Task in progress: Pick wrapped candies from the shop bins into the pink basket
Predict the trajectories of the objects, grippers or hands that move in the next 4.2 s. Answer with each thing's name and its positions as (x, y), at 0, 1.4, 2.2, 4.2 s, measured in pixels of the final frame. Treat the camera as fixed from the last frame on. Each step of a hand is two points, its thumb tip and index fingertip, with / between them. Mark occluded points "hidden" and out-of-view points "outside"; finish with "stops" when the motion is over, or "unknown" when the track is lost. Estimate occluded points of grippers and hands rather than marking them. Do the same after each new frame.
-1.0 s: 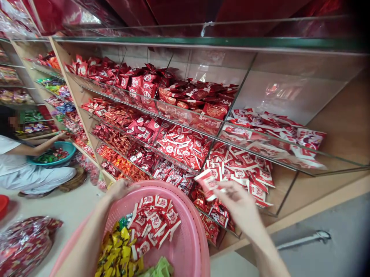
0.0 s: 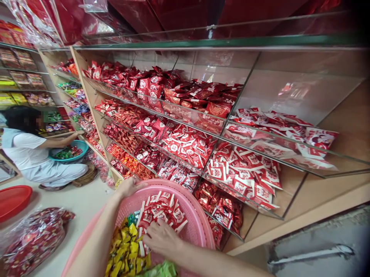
pink plastic basket: (147, 237) (155, 217) (154, 223) (152, 224)
right hand: (148, 243)/(149, 241) (178, 206)/(182, 200) (220, 170)/(224, 173) (228, 177)/(229, 182)

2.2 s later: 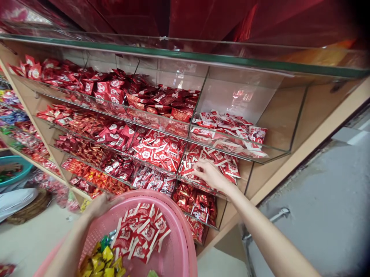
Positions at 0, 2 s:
right hand: (192, 172)/(196, 174) (199, 177)/(201, 181)

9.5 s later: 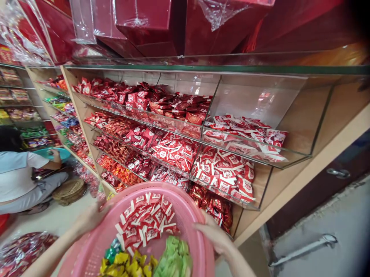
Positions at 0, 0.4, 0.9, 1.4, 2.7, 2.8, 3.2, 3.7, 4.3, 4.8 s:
pink plastic basket: (147, 239) (155, 239) (165, 226) (162, 239) (159, 241) (160, 242) (159, 244) (160, 235) stops
red and white candy packet: hidden hidden hidden hidden (185, 204) (180, 210) (180, 216) hidden hidden hidden
left hand: (114, 204)/(109, 209) (127, 203)/(119, 212) (171, 184)/(164, 192) (176, 184)/(169, 190) (173, 182)/(166, 189) stops
right hand: (194, 226)/(190, 212) (201, 225)/(194, 209) (204, 219)/(201, 207) (243, 191)/(234, 188) (195, 199)/(192, 203) (187, 206)/(186, 211) (183, 216)/(183, 220) (185, 208)/(181, 204) (225, 186)/(227, 179) (234, 185)/(233, 184)

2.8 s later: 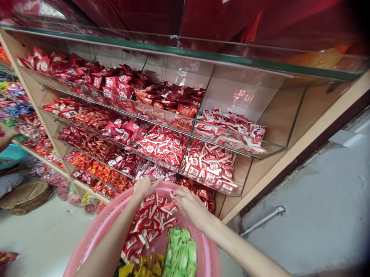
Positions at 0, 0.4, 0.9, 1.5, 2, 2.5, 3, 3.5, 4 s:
pink plastic basket: (149, 240) (148, 242) (148, 233) (147, 236) (147, 236) (147, 237) (144, 235) (131, 232) (119, 224)
red and white candy packet: hidden hidden hidden hidden hidden (224, 171) (175, 197) (137, 191) hidden
left hand: (161, 178)/(153, 186) (160, 179)/(152, 187) (159, 179)/(152, 185) (159, 178)/(152, 186) (159, 178)/(151, 186) (158, 178)/(151, 186) (151, 178)/(145, 186) (136, 179)/(129, 189) (123, 174)/(115, 186)
right hand: (177, 201)/(176, 206) (172, 211)/(172, 214) (175, 203)/(171, 199) (212, 178)/(214, 171) (220, 177)/(219, 175) (224, 172)/(221, 174) (175, 187)/(175, 191) (147, 189)/(146, 191) (134, 187)/(135, 188)

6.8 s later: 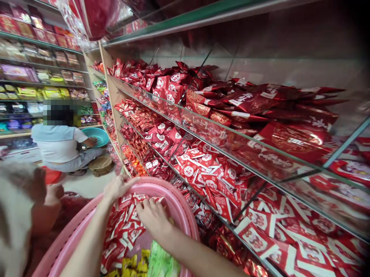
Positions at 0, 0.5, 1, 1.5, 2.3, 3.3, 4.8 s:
pink plastic basket: (124, 237) (124, 255) outside outside outside outside outside
red and white candy packet: hidden hidden hidden hidden (269, 195) outside hidden
left hand: (137, 180)/(129, 187) (139, 190)/(128, 199) (145, 214)/(134, 219) (163, 232)/(151, 230) (166, 234)/(154, 236) (173, 233)/(160, 235) (180, 232)/(168, 231)
right hand: (143, 211)/(140, 209) (142, 235)/(141, 229) outside outside/(316, 255) (270, 199)/(268, 175) outside (313, 236)/(281, 202)

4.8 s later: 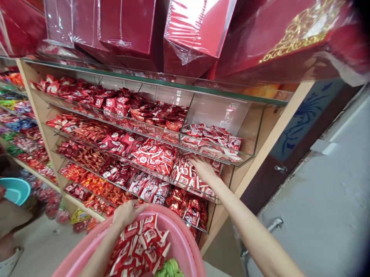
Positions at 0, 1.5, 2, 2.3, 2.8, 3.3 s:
pink plastic basket: (138, 252) (130, 272) (129, 275) (131, 266) (138, 258) (133, 268)
right hand: (198, 167)/(189, 159) (162, 231)/(158, 222) (159, 227)/(158, 215) (189, 215)/(185, 206) (203, 170)/(201, 165) (203, 169)/(201, 164)

